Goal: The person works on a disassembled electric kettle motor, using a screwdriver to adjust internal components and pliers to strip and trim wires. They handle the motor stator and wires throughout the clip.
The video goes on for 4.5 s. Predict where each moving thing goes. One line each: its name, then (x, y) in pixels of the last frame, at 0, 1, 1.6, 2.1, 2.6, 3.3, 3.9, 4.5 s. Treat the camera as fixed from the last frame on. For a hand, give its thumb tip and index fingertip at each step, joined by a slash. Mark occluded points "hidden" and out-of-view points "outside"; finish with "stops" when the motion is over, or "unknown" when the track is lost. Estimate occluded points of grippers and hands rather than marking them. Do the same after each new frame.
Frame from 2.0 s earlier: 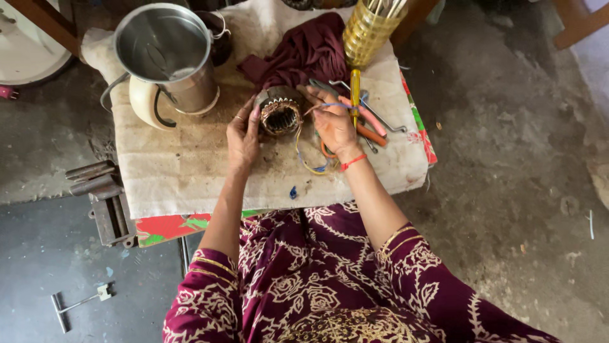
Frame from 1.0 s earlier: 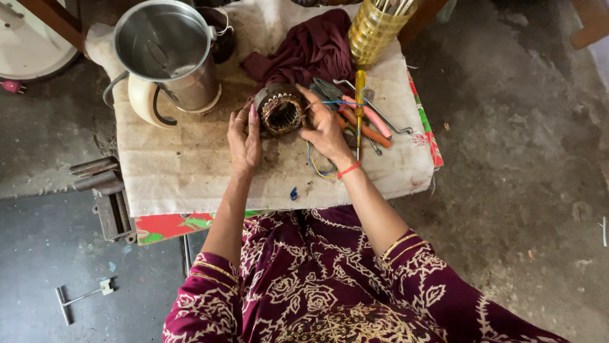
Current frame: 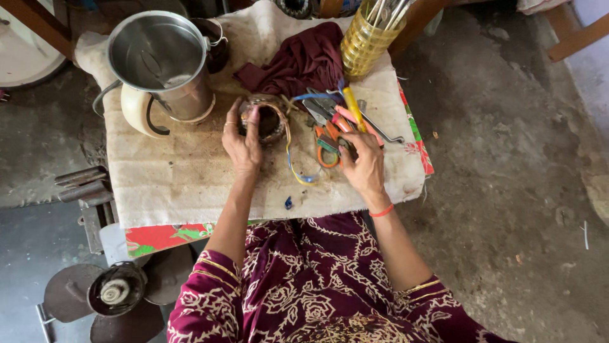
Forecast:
orange-handled scissors: (326, 136) (312, 120) (313, 117) (309, 138) (348, 155) (313, 140) (288, 127) (293, 130)
yellow-handled screwdriver: (356, 112) (351, 123) stops
right hand: (341, 147)/(343, 134) (326, 144)/(325, 118) (335, 118)/(340, 123) (319, 155)/(329, 137) (369, 185)/(369, 154) (321, 170)/(335, 148) (291, 162)/(315, 134) (307, 161)/(314, 139)

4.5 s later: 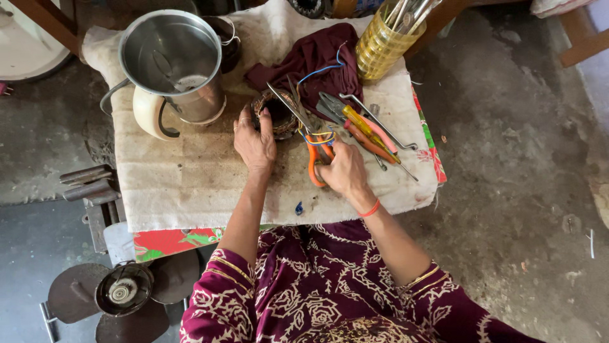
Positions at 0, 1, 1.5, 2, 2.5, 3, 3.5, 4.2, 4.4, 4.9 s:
left hand: (264, 110)/(248, 103) (269, 114)/(251, 100) (266, 112)/(248, 101) (267, 114)/(248, 103) (265, 113)/(247, 104) (262, 114)/(246, 102) (261, 118)/(249, 102) (258, 125)/(250, 101) stops
right hand: (316, 165)/(323, 142) (309, 164)/(325, 142) (305, 165)/(325, 145) (318, 160)/(327, 143) (319, 160)/(322, 146) (320, 164)/(331, 142) (309, 171)/(325, 143) (310, 175)/(318, 138) (310, 175)/(317, 144) (305, 171)/(316, 159)

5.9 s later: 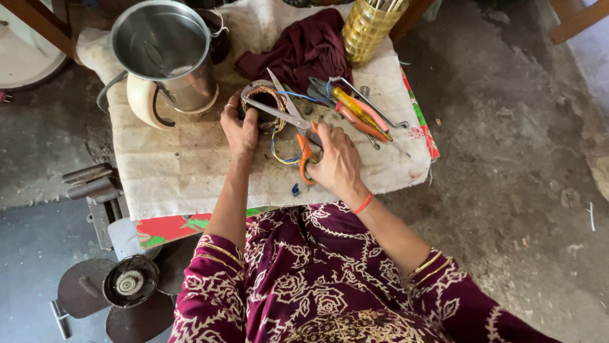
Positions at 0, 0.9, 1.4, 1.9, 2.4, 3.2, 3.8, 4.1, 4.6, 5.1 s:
orange-handled scissors: (303, 128) (298, 127) (303, 134) (331, 140) (327, 132) (334, 130) stops
left hand: (251, 110)/(244, 90) (250, 113)/(245, 93) (251, 113)/(248, 93) (250, 109)/(246, 90) (250, 108)/(242, 89) (253, 111)/(246, 91) (263, 110)/(246, 91) (259, 109)/(242, 91) (265, 107)/(251, 92) (269, 106)/(252, 90)
right hand: (308, 160)/(319, 127) (316, 157)/(313, 128) (306, 161)/(315, 147) (331, 170)/(351, 147) (328, 148)/(335, 130) (278, 110)/(291, 113) (262, 117)/(261, 107) (261, 67)/(261, 79) (267, 42)/(272, 63) (279, 45)/(285, 56)

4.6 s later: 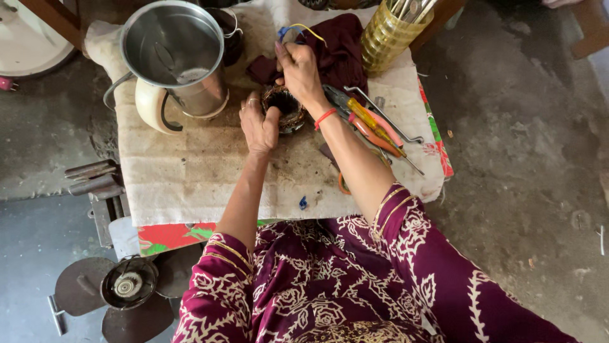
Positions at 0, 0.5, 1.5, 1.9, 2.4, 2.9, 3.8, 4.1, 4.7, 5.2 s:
teal-handled cutting pliers: hidden hidden hidden (492, 201) (492, 201) (364, 163) (348, 139) (360, 146) (339, 135) (340, 129)
left hand: (274, 109)/(260, 92) (278, 109)/(261, 91) (272, 101)/(251, 83) (291, 131)/(266, 87) (305, 138)/(268, 84) (304, 141)/(300, 133) (276, 148)/(276, 145) (261, 120)/(256, 120) (296, 134)/(289, 138) (295, 136)/(287, 141)
right hand: (280, 43)/(283, 65) (292, 46)/(297, 57) (309, 132)/(304, 152) (294, 178)/(293, 174) (304, 170)/(287, 150) (353, 184)/(372, 161) (360, 159)/(356, 141) (354, 166)/(344, 142) (358, 161)/(350, 139) (362, 154)/(353, 133)

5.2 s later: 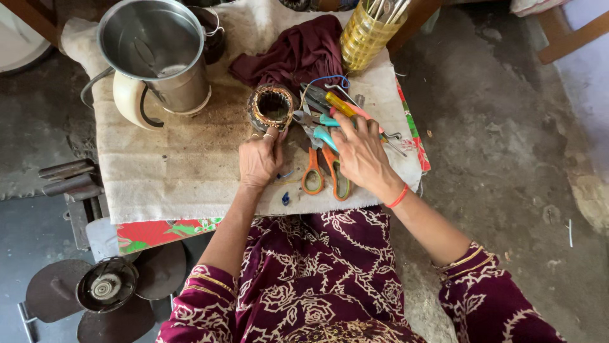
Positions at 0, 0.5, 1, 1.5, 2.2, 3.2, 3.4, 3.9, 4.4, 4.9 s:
teal-handled cutting pliers: (325, 129) (328, 120) (329, 116) (327, 117) (332, 128) (343, 142) stops
left hand: (281, 136)/(274, 141) (282, 135)/(274, 140) (283, 133)/(274, 140) (301, 133)/(256, 85) (294, 133)/(255, 86) (298, 131)/(259, 86) (298, 131)/(258, 85) (299, 131)/(261, 85) (297, 130)/(259, 84) (292, 122)/(266, 85)
right hand: (347, 153)/(338, 133) (340, 138)/(341, 123) (342, 133)/(349, 122) (345, 132)/(347, 117) (350, 140)/(343, 134) (295, 119)/(288, 114) (292, 117)/(289, 111) (283, 108)/(279, 104) (320, 109)/(321, 105) (296, 113)/(300, 114)

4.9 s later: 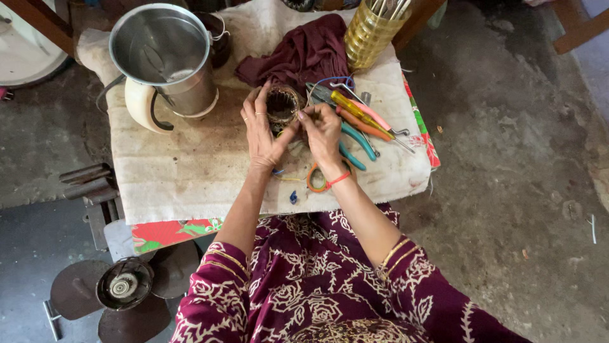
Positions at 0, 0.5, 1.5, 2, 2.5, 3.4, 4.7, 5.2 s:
motor stator with copper windings and lead wires: (282, 108) (280, 106) (277, 109) (277, 109) (278, 110) (281, 109) (265, 109) (266, 111)
teal-handled cutting pliers: (350, 140) (350, 140) (350, 140) (350, 140) (350, 140) (338, 137) (316, 116) (313, 114)
left hand: (295, 122)/(268, 86) (297, 109)/(286, 111) (288, 106)/(279, 108) (287, 109)/(282, 109) (295, 142)/(287, 112) (302, 139)/(252, 82) (280, 128)/(262, 95) (280, 130)/(261, 97)
right hand: (299, 113)/(304, 114) (303, 115)/(308, 113) (296, 120)/(303, 119) (298, 123)/(301, 126) (298, 120)/(300, 124) (334, 153)/(339, 138) (339, 132)/(331, 118) (335, 131)/(333, 120)

